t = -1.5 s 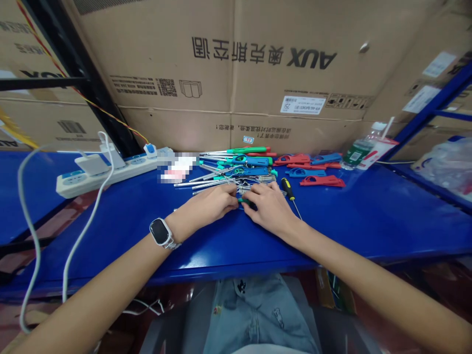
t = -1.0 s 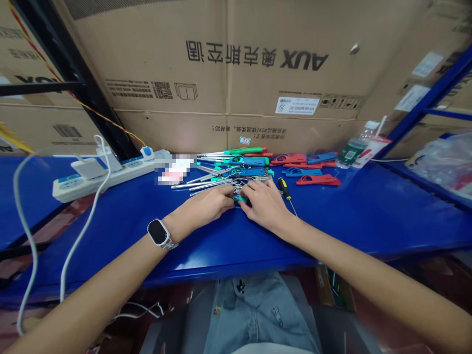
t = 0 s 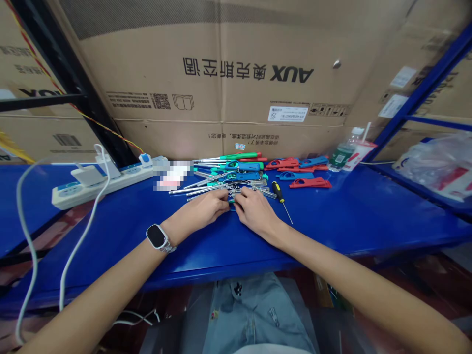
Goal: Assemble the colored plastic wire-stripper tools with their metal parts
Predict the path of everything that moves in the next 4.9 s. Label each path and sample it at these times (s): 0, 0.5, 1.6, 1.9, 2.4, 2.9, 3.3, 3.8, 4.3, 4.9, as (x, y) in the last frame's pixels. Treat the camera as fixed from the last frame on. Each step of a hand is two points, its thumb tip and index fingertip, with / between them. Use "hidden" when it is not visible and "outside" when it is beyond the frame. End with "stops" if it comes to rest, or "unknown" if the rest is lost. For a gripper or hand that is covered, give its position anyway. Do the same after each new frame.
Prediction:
blue plastic handle cover: (247, 177) (247, 177) (247, 177) (241, 175) (237, 172) (238, 192) (236, 199) stops
left hand: (229, 207)/(227, 216) (227, 206)/(234, 201) (216, 183)/(221, 182) (218, 184)/(220, 185) (220, 172)/(221, 167) (221, 190)/(224, 192) (215, 208)/(217, 201) (214, 203)/(217, 204) stops
right hand: (236, 203)/(236, 206) (234, 213)/(233, 202) (241, 173)/(240, 172) (239, 180)/(241, 177) (242, 179)/(236, 176) (239, 206)/(235, 188) (241, 208)/(237, 194) (239, 210)/(234, 196) (242, 208)/(235, 196) (243, 209)/(234, 198)

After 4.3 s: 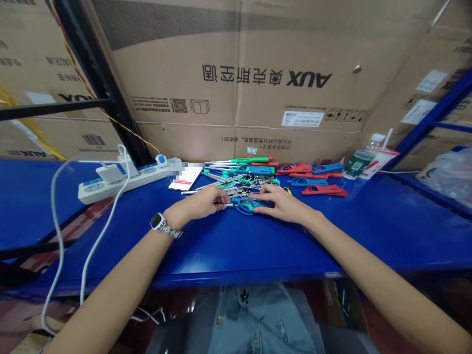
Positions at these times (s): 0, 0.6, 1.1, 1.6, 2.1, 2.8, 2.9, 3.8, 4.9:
blue plastic handle cover: (249, 205) (249, 206) (254, 205) (254, 206) (256, 206) (256, 207) (256, 208) (257, 207) (255, 187)
left hand: (225, 206)/(229, 206) (226, 205)/(229, 205) (254, 214)/(249, 202) (252, 216)/(247, 204) (253, 215)/(247, 205) (254, 217)/(249, 206) (254, 217)/(249, 206) (253, 215)/(248, 207) (241, 194)/(240, 198)
right hand: (253, 212)/(246, 199) (253, 214)/(245, 202) (254, 213)/(246, 200) (257, 213)/(254, 205) (258, 212)/(252, 203) (259, 212)/(254, 204) (259, 212)/(254, 204) (260, 213)/(255, 204) (266, 197)/(268, 196)

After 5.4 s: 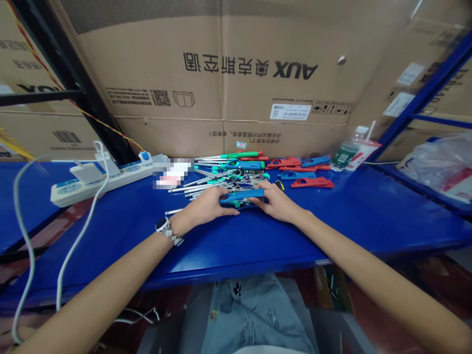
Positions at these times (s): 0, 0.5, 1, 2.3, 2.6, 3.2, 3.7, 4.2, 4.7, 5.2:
blue plastic handle cover: (244, 196) (245, 197) (245, 197) (245, 197) (245, 197) (242, 214) (241, 206) (239, 205) (239, 194) (238, 203)
left hand: (241, 212)/(228, 207) (241, 213)/(227, 206) (242, 213)/(228, 206) (242, 213)/(229, 206) (242, 213)/(228, 207) (234, 212)/(236, 206) (236, 213)/(228, 209) (234, 212)/(232, 193) (234, 211)/(233, 186) (219, 216)/(221, 200)
right hand: (249, 200)/(252, 203) (250, 202)/(252, 201) (252, 202)/(251, 201) (250, 200)/(251, 203) (251, 201)/(253, 202) (252, 207)/(244, 198) (253, 207)/(244, 198) (254, 201)/(244, 194) (240, 199)/(237, 191) (243, 208)/(242, 199)

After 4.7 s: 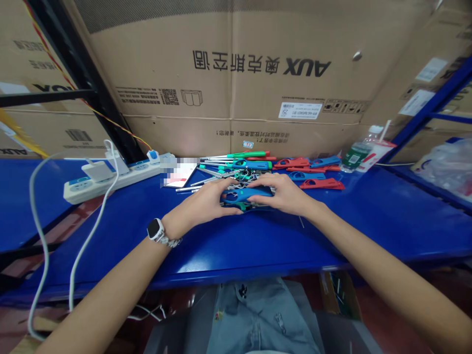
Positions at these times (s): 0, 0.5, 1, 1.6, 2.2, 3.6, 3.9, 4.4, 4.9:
blue tool body with long metal tube: (244, 206) (241, 208) (243, 208) (245, 207) (246, 207) (243, 197) (248, 181) (247, 195) (242, 186)
blue plastic handle cover: (248, 195) (246, 204) (247, 205) (251, 204) (251, 204) (248, 195) (254, 183) (248, 205) (240, 187)
left hand: (242, 211)/(241, 186) (227, 216)/(229, 200) (243, 217)/(241, 201) (248, 213)/(243, 204) (249, 214)/(246, 202) (246, 197)/(237, 187) (243, 179)/(241, 194) (257, 159)/(255, 171) (249, 190)/(246, 194)
right hand: (249, 200)/(245, 191) (251, 208)/(250, 200) (253, 210)/(252, 202) (254, 210)/(252, 202) (256, 210)/(255, 203) (258, 203)/(251, 198) (263, 192)/(259, 195) (242, 199)/(248, 214) (256, 172)/(258, 176)

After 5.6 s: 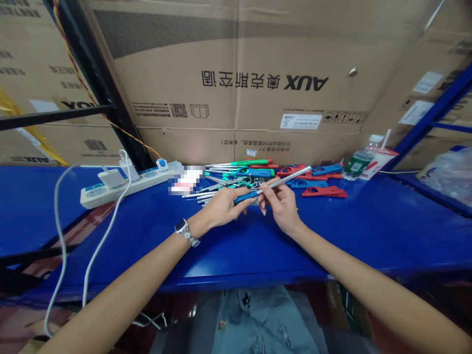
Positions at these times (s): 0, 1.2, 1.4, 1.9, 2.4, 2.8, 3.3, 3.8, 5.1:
blue tool body with long metal tube: (243, 199) (216, 190) (227, 194) (228, 197) (228, 198) (229, 198) (235, 196) (238, 198) (251, 196)
blue plastic handle cover: (241, 199) (216, 191) (224, 196) (225, 198) (225, 199) (226, 200) (231, 198) (236, 199) (247, 199)
left hand: (256, 199)/(258, 202) (226, 191)/(227, 193) (232, 197)/(232, 199) (233, 199)/(233, 198) (233, 199)/(231, 199) (233, 199)/(231, 199) (242, 199)/(239, 196) (236, 201)/(241, 185) (254, 206)/(245, 219)
right hand: (261, 184)/(263, 189) (240, 170)/(242, 172) (272, 166)/(268, 170) (272, 173)/(274, 175) (270, 174)/(275, 180) (270, 175)/(276, 180) (249, 186)/(251, 185) (235, 194)/(244, 196) (273, 163)/(263, 181)

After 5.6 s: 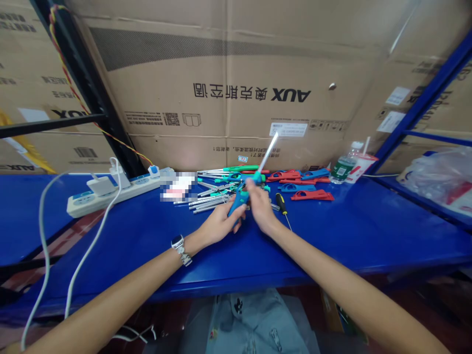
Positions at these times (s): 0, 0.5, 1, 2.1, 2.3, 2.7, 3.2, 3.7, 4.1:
blue tool body with long metal tube: (243, 199) (250, 188) (236, 225) (234, 221) (223, 222) stops
blue plastic handle cover: (240, 203) (251, 196) (240, 224) (240, 219) (231, 219) stops
small green plastic collar: (257, 177) (247, 171) hidden hidden hidden (204, 228) stops
black and yellow screwdriver: (282, 206) (282, 206) (282, 206) (281, 195) (256, 179) (234, 166) (263, 168) (245, 167) (246, 170)
left hand: (247, 207)/(241, 220) (224, 204)/(219, 221) (236, 212)/(224, 224) (252, 214)/(247, 209) (248, 199)/(246, 201) (235, 191)/(232, 192) (223, 198)/(223, 196) (204, 188)/(210, 189) (218, 208)/(216, 201)
right hand: (246, 180)/(242, 195) (241, 191)/(238, 195) (233, 234)/(234, 219) (274, 197)/(281, 197) (252, 176)/(258, 179) (227, 171)/(234, 169) (249, 166)/(255, 167) (233, 170)/(239, 169) (234, 173)/(241, 174)

